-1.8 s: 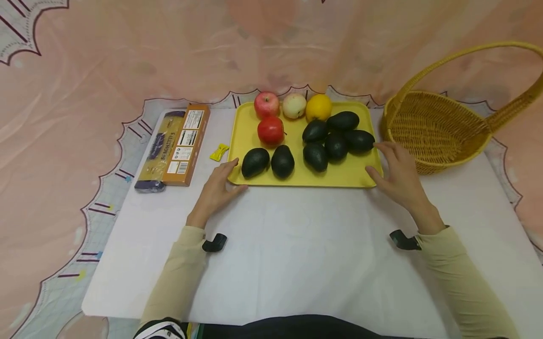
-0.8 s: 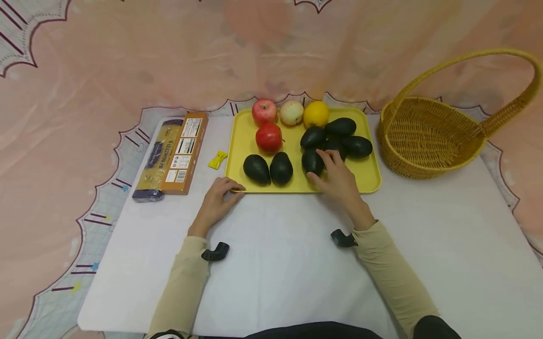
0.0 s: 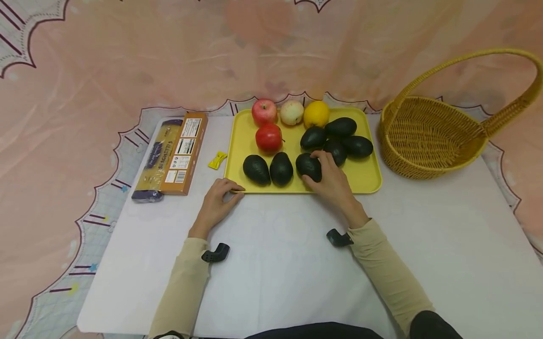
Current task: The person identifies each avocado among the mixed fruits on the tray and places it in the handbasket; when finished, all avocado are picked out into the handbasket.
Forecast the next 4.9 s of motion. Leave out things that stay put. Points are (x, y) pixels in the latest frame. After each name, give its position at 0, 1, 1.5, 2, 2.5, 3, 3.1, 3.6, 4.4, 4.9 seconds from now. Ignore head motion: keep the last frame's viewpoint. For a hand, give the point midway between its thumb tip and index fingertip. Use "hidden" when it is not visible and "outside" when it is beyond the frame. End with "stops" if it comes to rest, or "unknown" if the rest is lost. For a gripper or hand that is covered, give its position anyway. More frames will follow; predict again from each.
dark green avocado: (309, 167) (339, 147) (361, 138) (383, 133) (399, 132) (411, 134) (411, 135) (404, 139) (400, 142) (400, 143)
right hand: (302, 167) (333, 142) (357, 135) (380, 131) (397, 129) (409, 131) (409, 131) (402, 132) stops

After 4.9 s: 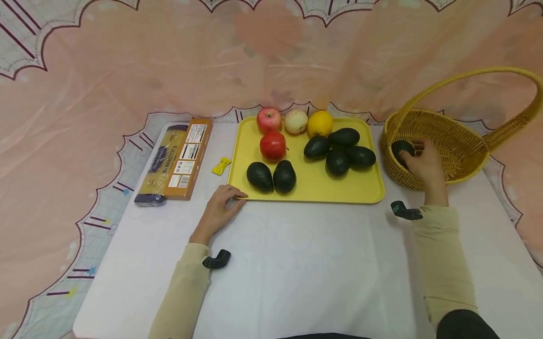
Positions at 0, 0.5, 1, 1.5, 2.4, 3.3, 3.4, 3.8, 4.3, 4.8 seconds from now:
dark green avocado: (284, 177) (284, 177) (284, 177) (284, 177) (284, 177) (285, 176) (286, 176) (291, 173) (298, 168) (314, 163)
right hand: (402, 144) (396, 144) (364, 151) (337, 158) (287, 176) (276, 175) (277, 174) (282, 171) (290, 167) (305, 163)

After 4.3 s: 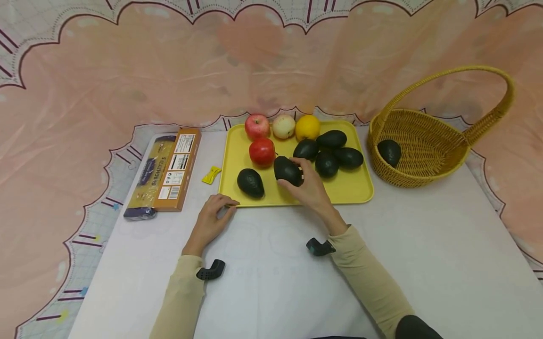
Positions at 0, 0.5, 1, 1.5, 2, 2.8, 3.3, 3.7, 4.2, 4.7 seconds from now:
dark green avocado: (288, 171) (303, 166) (320, 163) (334, 159) (365, 144) (405, 140) (421, 149) (417, 154) (412, 158) (410, 162)
right hand: (279, 171) (294, 166) (312, 162) (327, 157) (358, 143) (400, 138) (417, 144) (413, 150) (407, 153) (403, 160)

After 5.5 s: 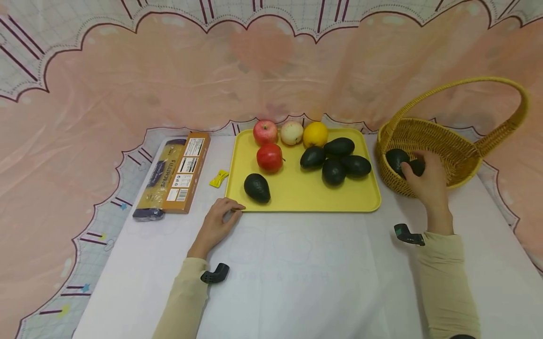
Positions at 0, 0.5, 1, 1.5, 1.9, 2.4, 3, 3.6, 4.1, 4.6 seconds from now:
dark green avocado: (257, 187) (257, 187) (257, 187) (257, 187) (257, 187) (257, 187) (255, 193) (263, 188) (280, 179) (299, 169)
right hand: (402, 158) (371, 161) (344, 167) (311, 174) (284, 183) (255, 193) (248, 195) (257, 190) (275, 180) (294, 171)

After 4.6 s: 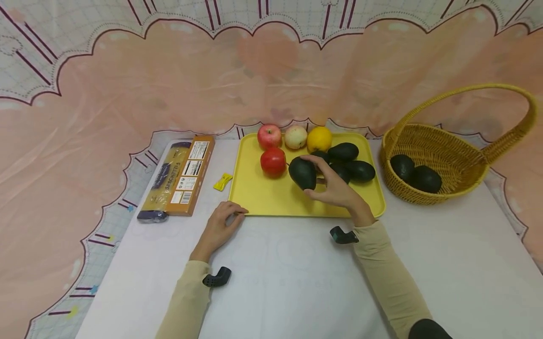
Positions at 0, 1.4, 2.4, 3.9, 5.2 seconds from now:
dark green avocado: (303, 173) (351, 169) (392, 168) (450, 159) (448, 171)
right hand: (298, 175) (343, 164) (386, 164) (445, 153) (438, 163)

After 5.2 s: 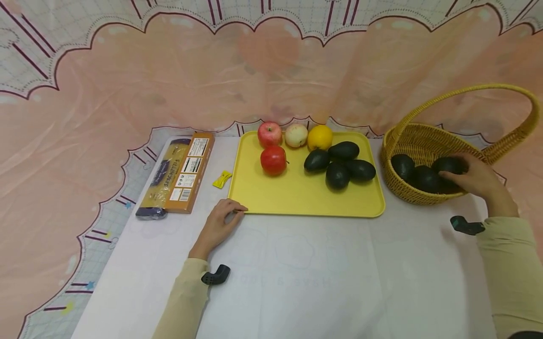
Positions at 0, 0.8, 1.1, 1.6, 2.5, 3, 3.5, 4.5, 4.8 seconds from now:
dark green avocado: (361, 170) (361, 170) (361, 170) (361, 170) (361, 170) (358, 172) (364, 170) (397, 162) (407, 163)
right hand: (439, 163) (439, 159) (430, 157) (400, 155) (357, 165) (349, 170) (353, 169) (386, 159) (396, 159)

